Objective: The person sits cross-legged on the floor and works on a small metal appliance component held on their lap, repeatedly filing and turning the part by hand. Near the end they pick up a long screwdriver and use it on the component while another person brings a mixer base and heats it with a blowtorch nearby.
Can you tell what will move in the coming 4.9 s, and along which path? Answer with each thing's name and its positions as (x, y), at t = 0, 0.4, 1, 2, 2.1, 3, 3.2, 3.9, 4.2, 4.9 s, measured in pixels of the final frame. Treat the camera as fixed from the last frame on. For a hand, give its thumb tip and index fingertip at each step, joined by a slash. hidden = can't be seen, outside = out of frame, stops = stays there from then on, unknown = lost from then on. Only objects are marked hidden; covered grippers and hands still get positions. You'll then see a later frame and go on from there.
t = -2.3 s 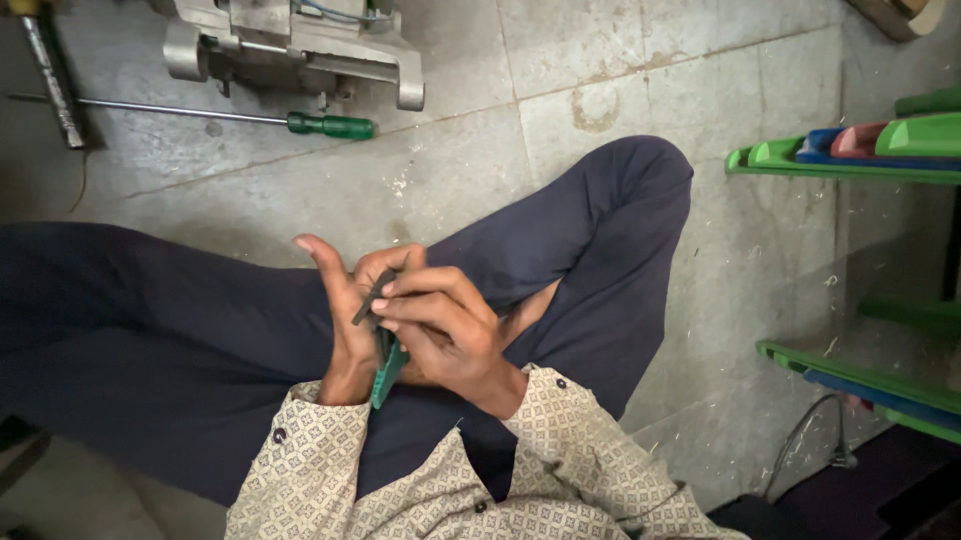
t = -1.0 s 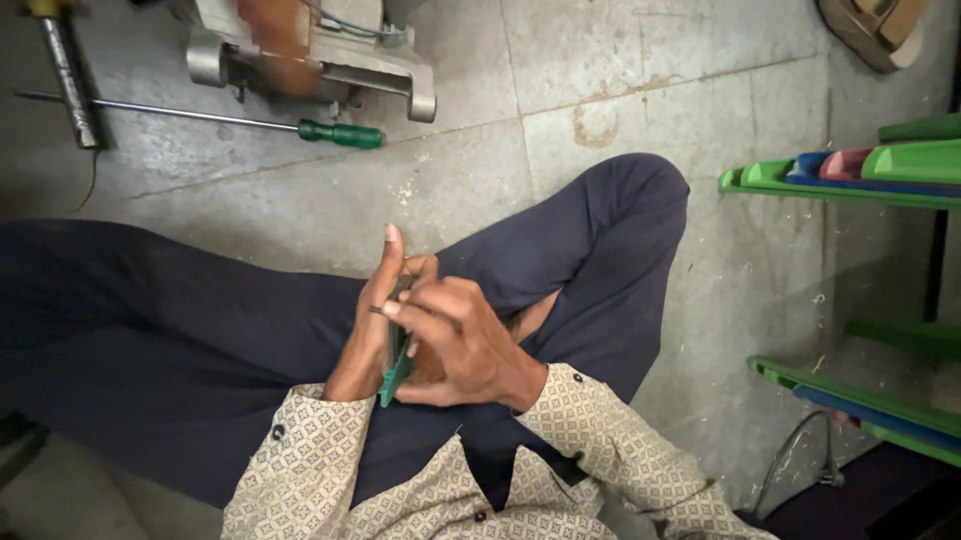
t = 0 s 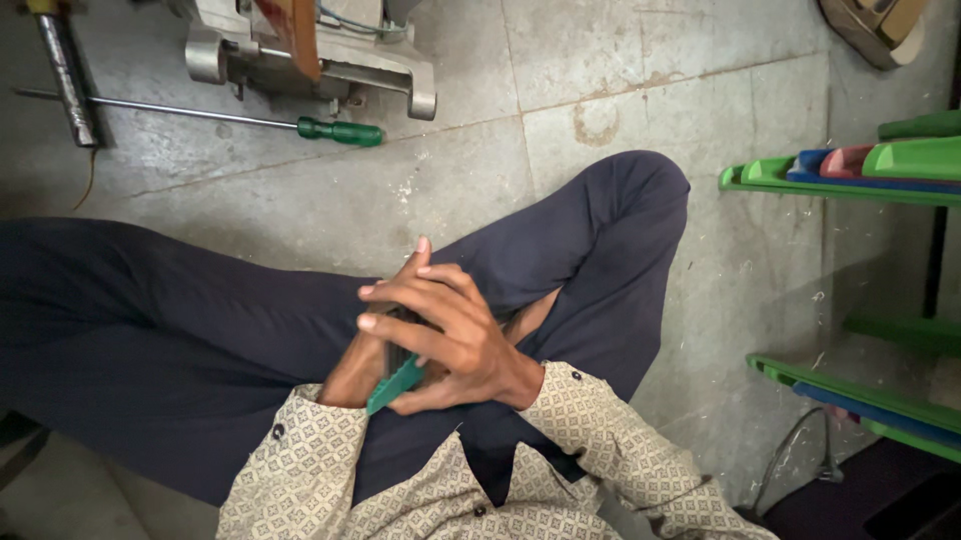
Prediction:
hex key set in teal holder: (395, 368) (451, 302) (473, 285) (436, 285) (435, 284) (347, 259) (367, 248) (488, 145) (504, 145) (489, 145)
long green-handled screwdriver: (236, 118) (236, 118) (236, 118) (236, 118) (236, 118) (333, 183) (469, 267) (544, 230) (557, 229) (575, 223)
left hand: (412, 254)/(438, 274) (408, 250)/(411, 212) (437, 253)/(439, 216) (435, 253)/(437, 238) (434, 251)/(438, 244) (352, 245)/(343, 234) (370, 238)/(360, 229) (486, 158)/(489, 139) (500, 156)/(503, 139) (484, 156)/(483, 138)
right hand: (386, 397)/(367, 318) (457, 362)/(440, 214) (526, 300)/(442, 210) (451, 279)/(422, 217) (449, 280)/(417, 221) (413, 233)/(407, 206) (529, 292)/(521, 285) (545, 308)/(547, 301) (554, 302)/(556, 297) (536, 288)/(544, 280)

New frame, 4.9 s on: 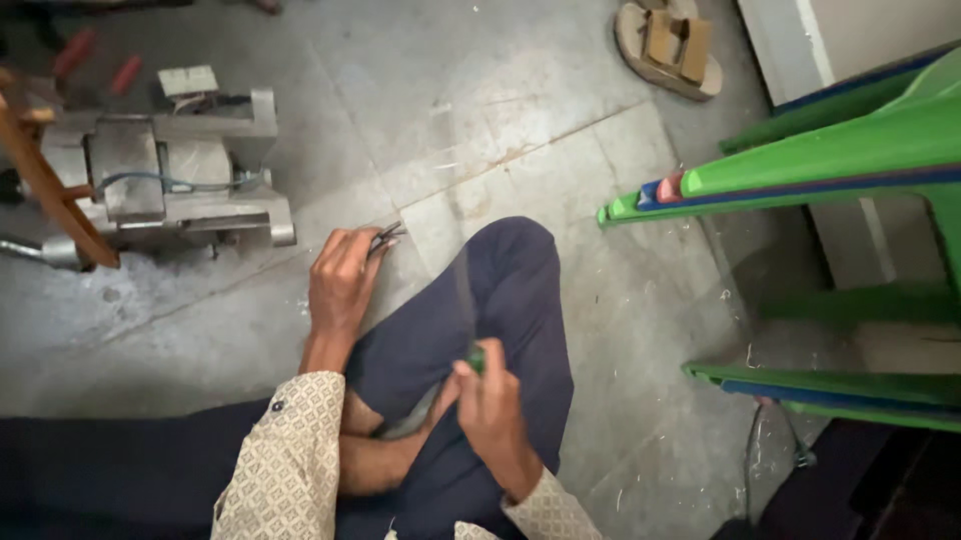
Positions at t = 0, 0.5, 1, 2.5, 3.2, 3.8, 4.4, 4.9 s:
hex key set in teal holder: (383, 239) (378, 242) (377, 247) (347, 242) (363, 246) (352, 242) (352, 239) (364, 249)
long green-handled screwdriver: (464, 293) (455, 273) (429, 273) (405, 292) (423, 276) (423, 274) (416, 264) (434, 259)
left hand: (382, 249)/(375, 235) (383, 249)/(373, 232) (383, 250)/(373, 235) (363, 235)/(346, 232) (365, 251)/(359, 231) (361, 249)/(347, 238) (360, 243)/(348, 232) (361, 262)/(358, 235)
right hand: (455, 358)/(463, 349) (461, 348)/(471, 342) (452, 336)/(464, 335) (427, 344)/(431, 347) (436, 345)/(435, 344) (425, 349)/(428, 338) (435, 337)/(437, 333) (469, 324)/(476, 314)

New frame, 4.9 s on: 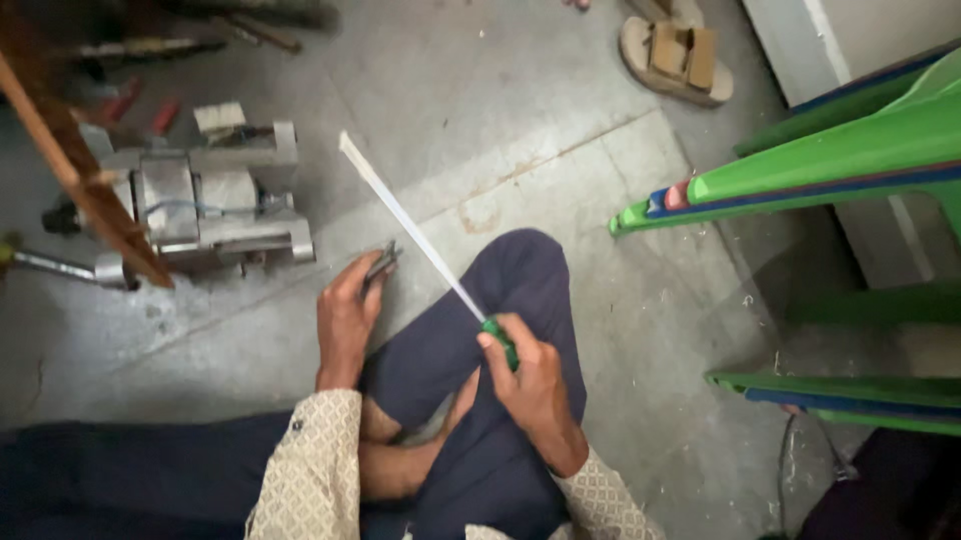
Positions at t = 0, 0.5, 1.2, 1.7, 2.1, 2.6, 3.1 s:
long green-handled screwdriver: (444, 272) (447, 273) (436, 287) (432, 288) (451, 272) (431, 303) (449, 277)
right hand: (482, 334)/(489, 324) (483, 331)/(491, 321) (469, 340)/(481, 336) (471, 340)/(483, 329) (487, 340)/(494, 332) (476, 358)/(483, 354) (488, 349)/(488, 346)

